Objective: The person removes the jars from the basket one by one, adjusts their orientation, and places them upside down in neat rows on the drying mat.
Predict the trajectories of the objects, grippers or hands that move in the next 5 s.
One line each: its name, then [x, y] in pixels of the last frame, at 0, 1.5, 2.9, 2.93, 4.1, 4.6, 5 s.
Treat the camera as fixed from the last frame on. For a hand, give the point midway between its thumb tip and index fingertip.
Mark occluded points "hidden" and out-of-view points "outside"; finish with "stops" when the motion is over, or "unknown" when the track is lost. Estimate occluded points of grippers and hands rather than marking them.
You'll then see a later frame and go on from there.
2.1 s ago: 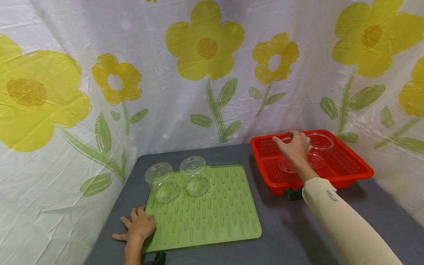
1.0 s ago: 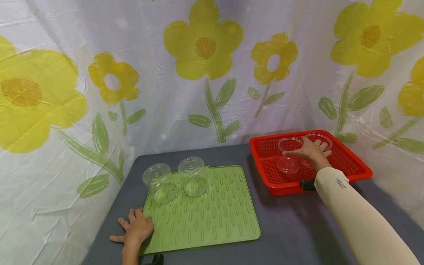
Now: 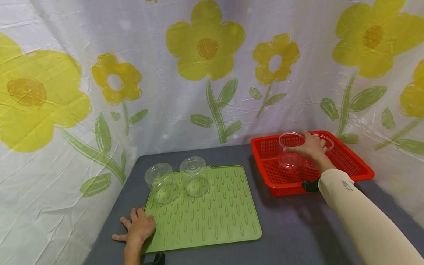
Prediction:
clear plastic jar: [291, 151] [287, 144] [249, 144] [248, 145] [228, 155] [233, 157] [233, 158]
left hand: [145, 213] [139, 206] [225, 153] [227, 152] [220, 154] stops
right hand: [289, 141] [284, 136] [246, 135] [245, 136] [239, 152] [233, 158] [233, 159]

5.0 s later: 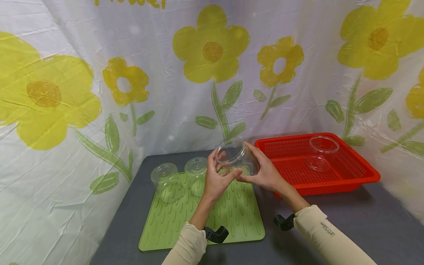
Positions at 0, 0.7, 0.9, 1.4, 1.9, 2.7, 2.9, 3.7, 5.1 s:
clear plastic jar: [237, 158] [235, 168] [235, 170] [235, 171] [236, 172] [235, 175] [236, 178] [238, 182] [237, 173]
left hand: [225, 157] [229, 158] [231, 161] [229, 162] [220, 163] [217, 166] [223, 168] [236, 182] [229, 174]
right hand: [237, 160] [233, 170] [233, 171] [233, 173] [240, 172] [237, 176] [238, 177] [238, 179] [240, 167]

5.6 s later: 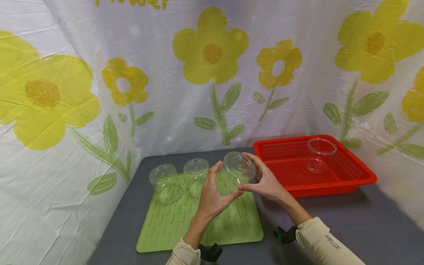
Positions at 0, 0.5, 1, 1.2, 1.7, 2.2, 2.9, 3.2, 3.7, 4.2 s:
left hand: [227, 175] [209, 175] [162, 188] [150, 193] [160, 217] stops
right hand: [236, 168] [236, 168] [233, 170] [233, 169] [229, 167] [229, 166] [258, 141] [297, 133] [319, 147] [322, 148]

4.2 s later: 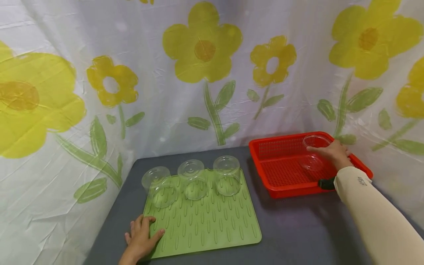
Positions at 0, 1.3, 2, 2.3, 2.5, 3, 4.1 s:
clear plastic jar: [315, 153] [316, 154] [315, 150] [309, 148] [307, 147] [293, 142] [244, 153]
left hand: [158, 223] [157, 223] [156, 224] [152, 217] [147, 206] [164, 174] [226, 151]
right hand: [318, 146] [319, 147] [317, 140] [310, 137] [307, 136] [293, 129] [243, 140]

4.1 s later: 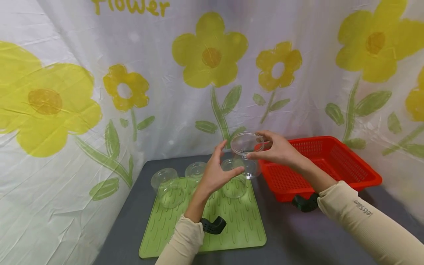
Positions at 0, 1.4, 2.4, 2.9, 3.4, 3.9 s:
clear plastic jar: [247, 155] [233, 159] [236, 170] [238, 177] stops
left hand: [231, 153] [220, 156] [222, 164] [229, 165] [235, 171] [231, 170]
right hand: [247, 143] [239, 159] [238, 170] [237, 178] stops

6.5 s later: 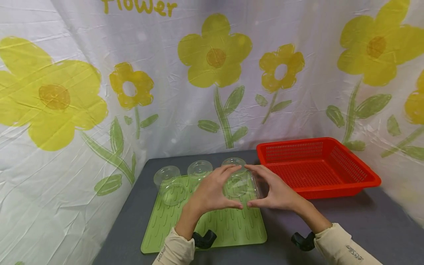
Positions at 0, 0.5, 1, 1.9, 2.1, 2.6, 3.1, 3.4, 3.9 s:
clear plastic jar: [240, 186] [240, 186] [237, 185] [236, 182] [235, 182] [231, 185] [223, 195] [211, 203] [186, 208]
left hand: [238, 186] [238, 187] [233, 184] [224, 180] [223, 179] [181, 176] [143, 186] [144, 192] [153, 207]
right hand: [241, 184] [239, 184] [242, 179] [237, 173] [236, 173] [233, 176] [225, 186] [213, 192] [187, 198]

